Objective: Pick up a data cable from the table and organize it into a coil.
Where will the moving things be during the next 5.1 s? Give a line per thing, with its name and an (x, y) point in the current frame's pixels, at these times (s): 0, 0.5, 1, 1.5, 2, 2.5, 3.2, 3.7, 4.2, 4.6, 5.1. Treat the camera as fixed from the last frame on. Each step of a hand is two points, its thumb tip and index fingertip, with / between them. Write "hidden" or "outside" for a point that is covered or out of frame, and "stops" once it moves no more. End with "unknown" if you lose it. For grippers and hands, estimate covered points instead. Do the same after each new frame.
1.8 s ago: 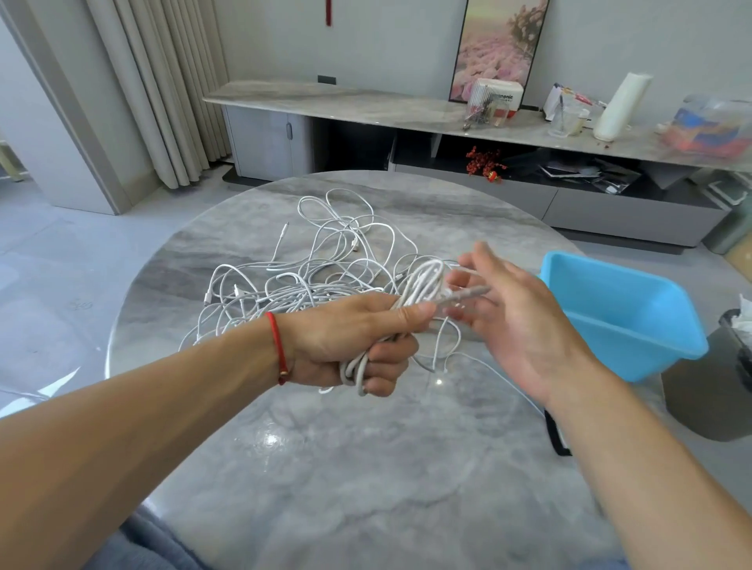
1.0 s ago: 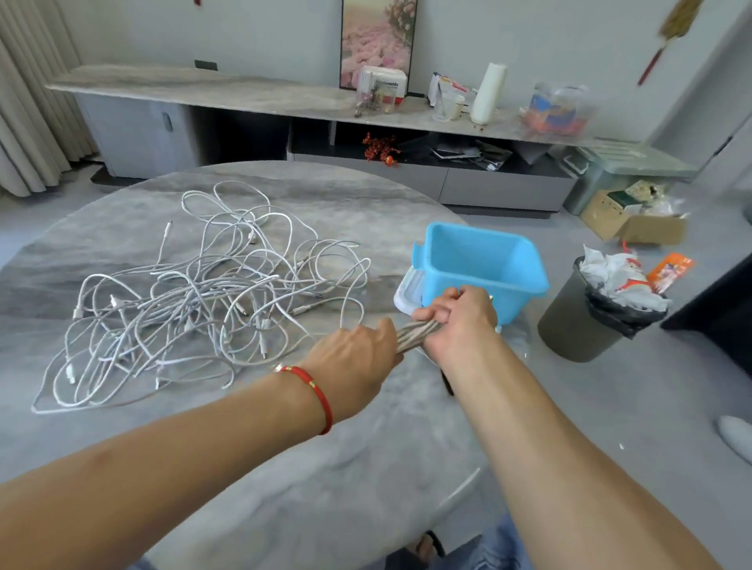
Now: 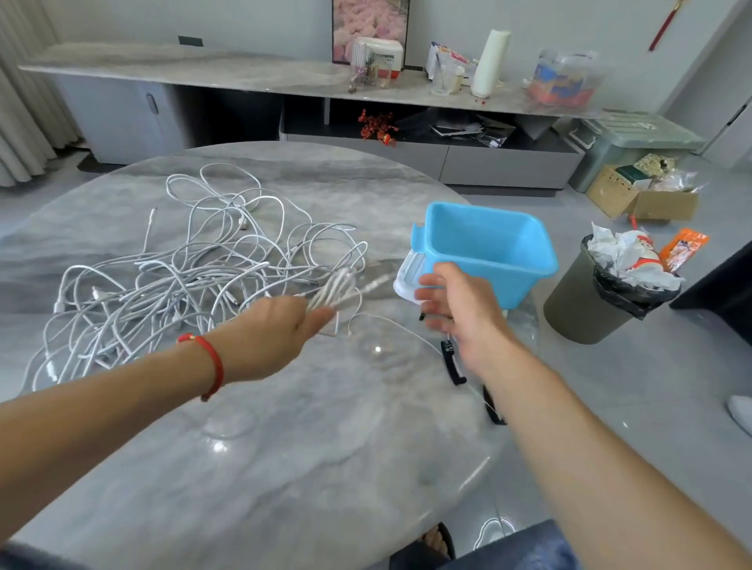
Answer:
white data cable: (329, 294) (333, 279) (358, 280) (340, 266) (337, 289) (340, 287) (338, 292) (333, 308) (347, 335) (355, 325) (338, 286)
thin white tie wire: (417, 335) (421, 343) (425, 354) (447, 359) (426, 326) (357, 294) (348, 304) (343, 308) (361, 354) (375, 315) (396, 298)
left hand: (327, 307)/(296, 333) (338, 292)/(304, 322) (361, 296)/(343, 328) (342, 270)/(340, 313) (345, 287)/(329, 325) (349, 285)/(328, 324) (350, 292)/(323, 329) (351, 316)/(320, 340) (358, 342)/(348, 346) (363, 339)/(323, 352) (345, 297)/(321, 316)
right hand: (429, 270)/(417, 285) (370, 305)/(377, 306) (360, 310)/(356, 316) (370, 299)/(360, 285) (375, 259)/(358, 263) (346, 301)/(347, 292) (344, 320)/(347, 317) (339, 322)/(346, 321) (338, 314)/(337, 322) (360, 292)/(359, 303) (403, 264)/(407, 278)

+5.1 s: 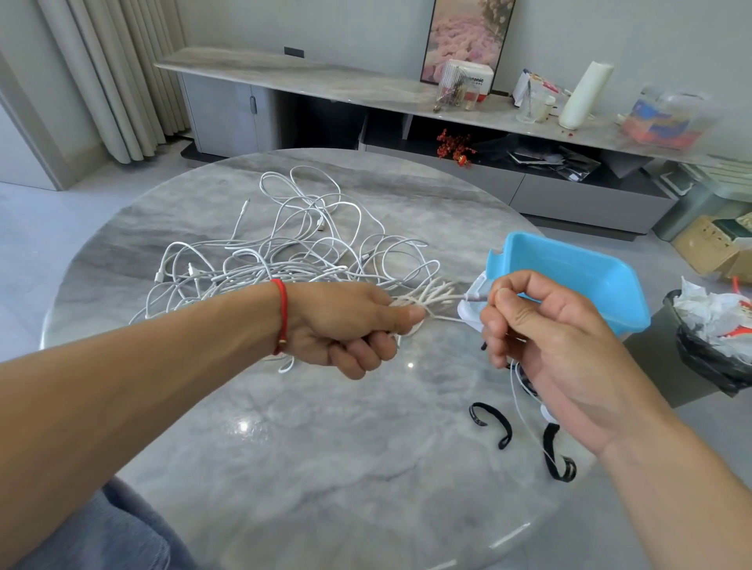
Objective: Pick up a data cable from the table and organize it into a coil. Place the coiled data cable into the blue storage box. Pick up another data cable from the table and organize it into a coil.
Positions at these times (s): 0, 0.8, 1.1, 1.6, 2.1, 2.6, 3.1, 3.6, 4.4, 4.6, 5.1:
white data cable: (421, 303) (475, 290) (549, 218) (594, 280) (577, 297) (575, 293) (558, 284) stops
white data cable: hidden hidden hidden hidden hidden hidden hidden (372, 297) (398, 290) (373, 285) (404, 301)
blue plastic storage box: (571, 282) (571, 282) (571, 282) (571, 282) (610, 280) (617, 277) (631, 269) (584, 277) stops
thin white tie wire: (472, 324) (477, 314) (552, 277) (582, 294) hidden hidden hidden hidden hidden hidden hidden
left hand: (425, 314)/(399, 329) (475, 281)/(460, 318) (536, 224)/(521, 264) (581, 273)/(563, 270) (559, 286)/(550, 280) (547, 278)/(558, 276) (523, 221)/(543, 230) (364, 298)/(356, 298) (325, 268)/(329, 268) (321, 269)/(318, 275) (312, 268)/(319, 265)
right hand: (495, 293)/(499, 308) (482, 307)/(484, 322) (598, 270)/(587, 273) (613, 293)/(596, 295) (649, 316)/(644, 296) (642, 317)/(634, 311) (630, 283)/(617, 267) (376, 339)/(375, 341) (422, 222)/(452, 250) (375, 301)/(396, 308) (400, 241)/(428, 259)

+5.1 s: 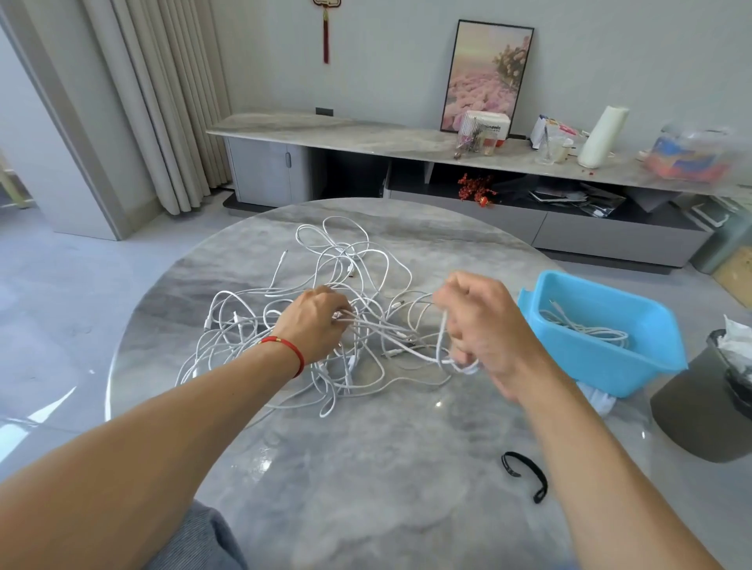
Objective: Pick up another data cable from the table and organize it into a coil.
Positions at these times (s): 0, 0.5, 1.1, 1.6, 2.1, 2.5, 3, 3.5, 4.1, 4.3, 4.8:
white data cable: (432, 350) (390, 326) (395, 318) (468, 345) (448, 338) (446, 339) (480, 355) (496, 329) (407, 330) (399, 323) (406, 334)
left hand: (345, 316)/(351, 313) (365, 323)/(360, 328) (351, 310)/(352, 312) (376, 336)/(395, 280) (381, 324)/(397, 317) (371, 311)/(377, 310) (407, 341)/(427, 291) (462, 357)/(463, 381) (384, 285)/(392, 291) (383, 279)/(390, 285) (411, 305)/(426, 302)
right hand: (428, 298)/(454, 315) (365, 346)/(392, 366) (406, 328)/(435, 342) (416, 357)/(415, 345) (435, 298)/(461, 328) (435, 296)/(463, 313) (469, 246)/(495, 300) (530, 251)/(522, 292) (415, 316)/(414, 338) (406, 324)/(430, 348) (407, 332)/(420, 349)

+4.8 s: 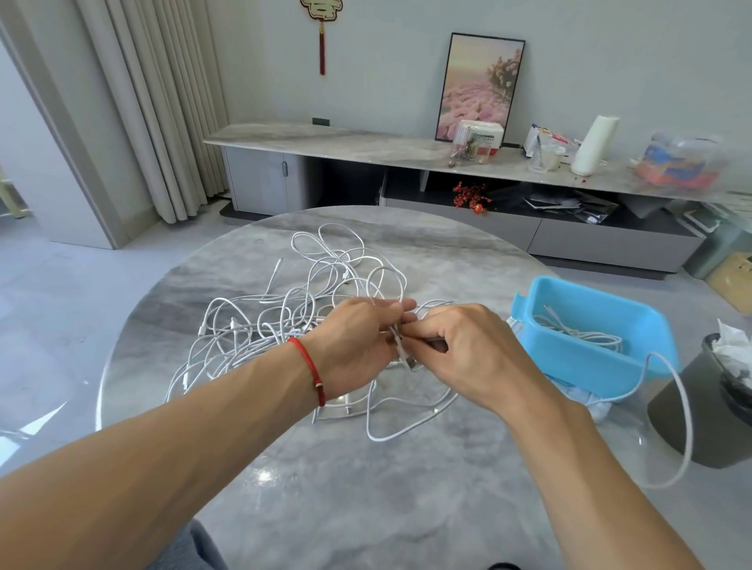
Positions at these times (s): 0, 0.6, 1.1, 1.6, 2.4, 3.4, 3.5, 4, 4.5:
white data cable: (399, 340) (385, 339) (388, 342) (381, 369) (411, 335) (425, 337) (427, 336) (406, 339) (405, 347)
black velcro strap: (505, 565) (505, 565) (505, 565) (505, 565) (505, 565) (505, 565) (505, 565) (505, 565) (493, 515)
black velcro strap: (550, 529) (550, 529) (550, 529) (550, 529) (550, 529) (550, 529) (550, 529) (501, 562) hidden
white velcro strap: (589, 466) (589, 466) (589, 466) (589, 466) (589, 466) (589, 466) (589, 466) (488, 504) hidden
left hand: (405, 310)/(420, 307) (360, 284)/(368, 281) (403, 316)/(406, 337) (405, 333)/(411, 359) (418, 304)/(401, 344) (445, 316)/(439, 343) (449, 322)/(440, 347) (417, 320)/(411, 352) (414, 330)/(405, 355)
right hand: (401, 337)/(414, 354) (408, 352)/(418, 357) (401, 384)/(394, 372) (395, 365)/(422, 356) (422, 344)/(430, 336) (445, 290)/(444, 287) (447, 289)/(445, 284) (449, 514)/(453, 462) (465, 497)/(478, 501)

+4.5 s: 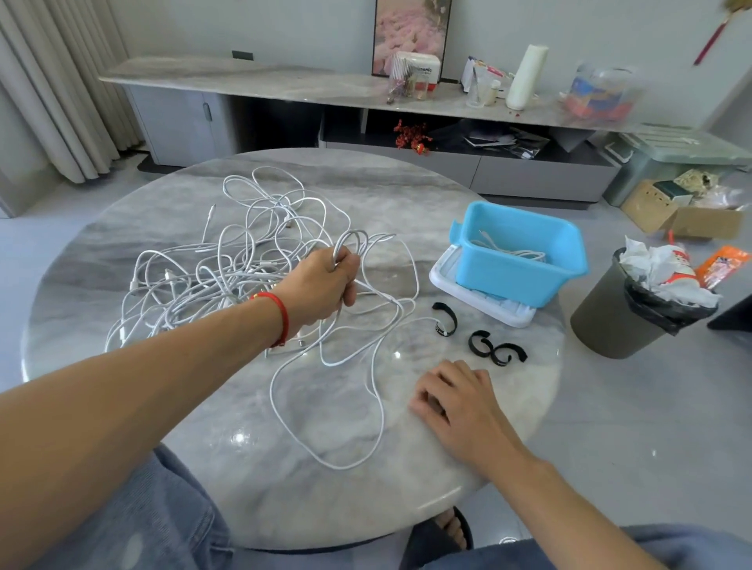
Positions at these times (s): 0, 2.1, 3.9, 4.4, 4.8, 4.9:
white data cable: (348, 273) (331, 271) (266, 214) (321, 290) (336, 285) (337, 283)
left hand: (355, 256)/(348, 280) (338, 238)/(322, 289) (284, 208)/(273, 227) (343, 293)/(354, 298) unknown
right hand: (414, 399)/(425, 401) (326, 289)/(348, 269) (340, 309)/(334, 311) (294, 314)/(342, 309) (299, 307)/(359, 297) (319, 306)/(352, 293)

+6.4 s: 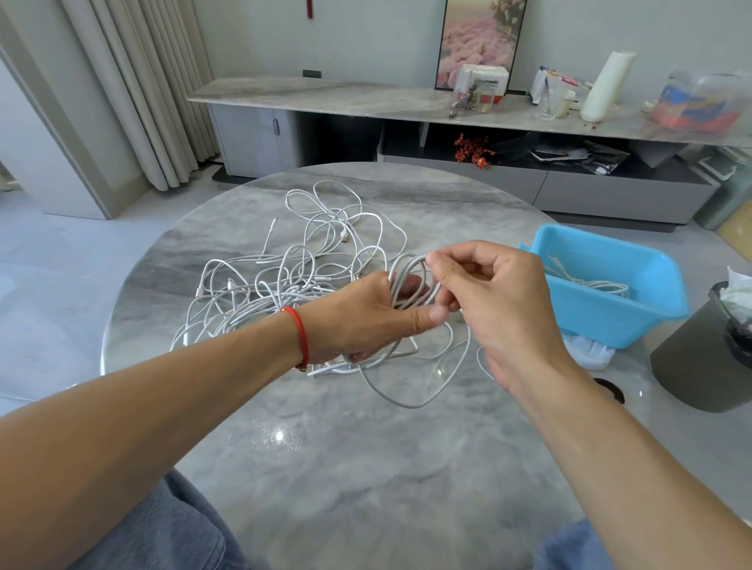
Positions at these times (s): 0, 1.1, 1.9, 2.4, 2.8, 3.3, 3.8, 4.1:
white data cable: (409, 291) (296, 221) (343, 253) (342, 325) (354, 324) (368, 303) (313, 255) (332, 259)
left hand: (447, 309)/(430, 322) (323, 184)/(322, 215) (367, 251)/(343, 272) (365, 329)/(376, 345) unknown
right hand: (430, 256)/(431, 262) (405, 350)/(405, 360) (337, 357)/(337, 364) (323, 340)/(358, 335) (323, 341)/(387, 344) (374, 321)/(406, 316) (401, 271)/(414, 316) (377, 282)/(401, 327)

